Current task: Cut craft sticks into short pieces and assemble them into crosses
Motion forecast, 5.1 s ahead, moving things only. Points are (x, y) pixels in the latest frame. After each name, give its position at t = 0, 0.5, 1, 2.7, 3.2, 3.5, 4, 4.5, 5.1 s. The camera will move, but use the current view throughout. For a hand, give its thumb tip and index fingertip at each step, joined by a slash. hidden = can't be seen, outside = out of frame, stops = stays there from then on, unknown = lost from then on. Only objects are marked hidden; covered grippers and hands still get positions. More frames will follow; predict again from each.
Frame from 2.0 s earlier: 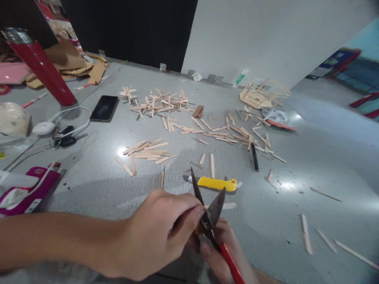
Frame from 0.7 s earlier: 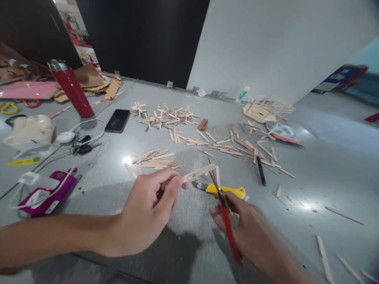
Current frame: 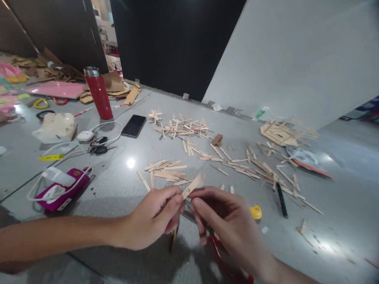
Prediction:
scissors with red and yellow handles: (212, 237) (214, 230) (215, 227) (206, 254) (207, 255) (206, 257) (205, 257) (203, 255) (202, 254)
wooden craft stick: (192, 187) (188, 190) (190, 185) (195, 223) (196, 225) (199, 225) (199, 224) stops
left hand: (187, 193)/(175, 216) (181, 195)/(171, 219) (182, 192)/(181, 208) (184, 226)/(185, 254) (186, 228)/(182, 256) (187, 230)/(181, 257) (186, 229)/(174, 256) stops
right hand: (189, 198)/(184, 204) (178, 193)/(183, 207) (237, 242)/(217, 223) (205, 281)/(186, 236) (192, 263)/(183, 269) (191, 260)/(189, 280) (187, 256)/(187, 283) (186, 252)/(188, 281) (189, 252)/(187, 280)

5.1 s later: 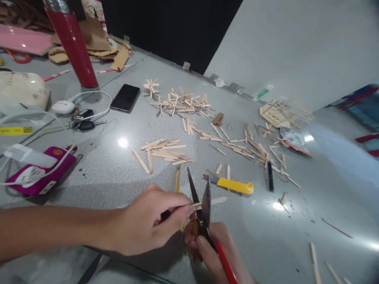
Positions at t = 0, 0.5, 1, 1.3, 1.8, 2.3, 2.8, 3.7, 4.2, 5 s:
scissors with red and yellow handles: (204, 230) (204, 229) (220, 216) (220, 201) (227, 194) stops
wooden craft stick: (205, 204) (204, 203) (192, 161) (194, 164) (200, 177) (193, 177) (191, 175) (190, 174) (186, 169) (175, 170)
yellow and black pencil: (178, 181) (178, 181) (178, 181) (178, 181) (178, 181) (178, 181) (178, 181) (178, 181) (178, 181) (213, 171)
left hand: (191, 208)/(178, 234) (190, 205)/(178, 233) (175, 171)/(178, 190) (178, 170)/(176, 191) (187, 178)/(180, 199) (185, 176)/(174, 198) (185, 174)/(176, 193) (179, 179)/(173, 196) (175, 174)/(171, 190) (169, 169)/(167, 180)
right hand: (193, 230)/(187, 250) (192, 230)/(187, 248) (213, 226)/(209, 219) (226, 210)/(222, 205) (188, 184)/(183, 185) (185, 178)/(181, 183) (182, 178)/(178, 182) (184, 177)/(182, 182) (180, 175)/(182, 182) (204, 166)/(200, 172)

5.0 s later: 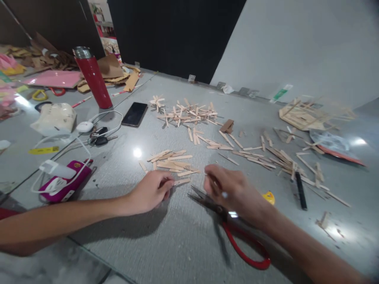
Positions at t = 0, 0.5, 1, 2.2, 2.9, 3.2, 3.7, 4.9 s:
wooden craft stick: (180, 182) (179, 193) (179, 194) (181, 193) (181, 188) stops
yellow and black pencil: (217, 184) (215, 202) (211, 203) (215, 202) (216, 199) (215, 198) (213, 194) (212, 196)
left hand: (173, 181)/(172, 192) (174, 189)/(167, 197) (173, 190)/(165, 198) (175, 189)/(165, 198) (176, 186)/(170, 194) stops
right hand: (208, 178)/(205, 185) (186, 195)/(188, 205) (186, 195)/(186, 204) (186, 192)/(192, 204) (188, 188)/(193, 201) (186, 187)/(193, 202) (183, 186)/(191, 201) (183, 187)/(190, 201)

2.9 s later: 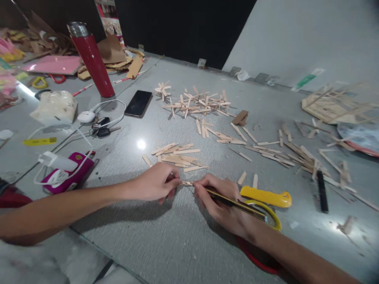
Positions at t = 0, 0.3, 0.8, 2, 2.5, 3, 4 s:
yellow and black pencil: (229, 200) (228, 198) (224, 194) stops

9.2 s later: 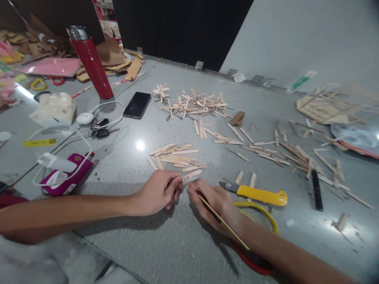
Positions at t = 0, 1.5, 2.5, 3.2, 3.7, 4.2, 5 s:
wooden craft stick: (191, 175) (200, 180) (181, 161) (187, 191) (184, 187) (177, 183) (189, 189)
yellow and black pencil: (218, 216) (225, 178) stops
yellow utility knife: (257, 194) (257, 194) (217, 208) (233, 189) (228, 191) (224, 193) (218, 208)
left hand: (182, 179)/(176, 194) (187, 185)/(181, 205) (176, 169)/(174, 174) (183, 203)/(196, 189) (186, 202)/(183, 191) (181, 195)/(174, 186) (189, 211)/(194, 190)
right hand: (193, 191)/(195, 204) (192, 186)/(189, 188) (215, 207)/(203, 207) (226, 193)/(223, 193) (225, 194)/(220, 195) (223, 196)/(215, 195) (222, 208)/(201, 194)

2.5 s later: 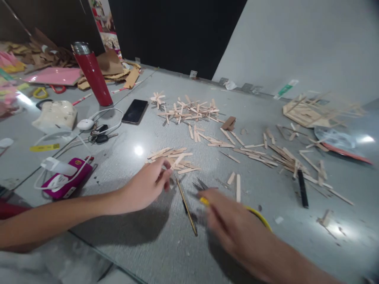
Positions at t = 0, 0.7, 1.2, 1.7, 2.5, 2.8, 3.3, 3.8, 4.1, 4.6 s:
wooden craft stick: (176, 163) (182, 191) (180, 188) (173, 184) (184, 190) stops
yellow utility knife: (207, 204) (223, 188) (219, 189) (216, 192) (210, 205) (209, 204) (209, 204) (209, 205) (209, 207) (202, 212)
left hand: (171, 170)/(170, 175) (179, 203)/(190, 189) (182, 202)/(179, 192) (177, 195)/(170, 187) (185, 211)/(189, 190) (184, 209)/(190, 191) (183, 209)/(190, 191) (180, 204)/(192, 192) stops
right hand: (207, 205)/(197, 206) (219, 192)/(216, 193) (218, 193)/(213, 195) (216, 195)/(209, 195) (216, 207)/(196, 194) (217, 208)/(196, 197) (218, 207)/(195, 196) (225, 206)/(195, 196) (214, 209)/(198, 203) (201, 214)/(192, 208)

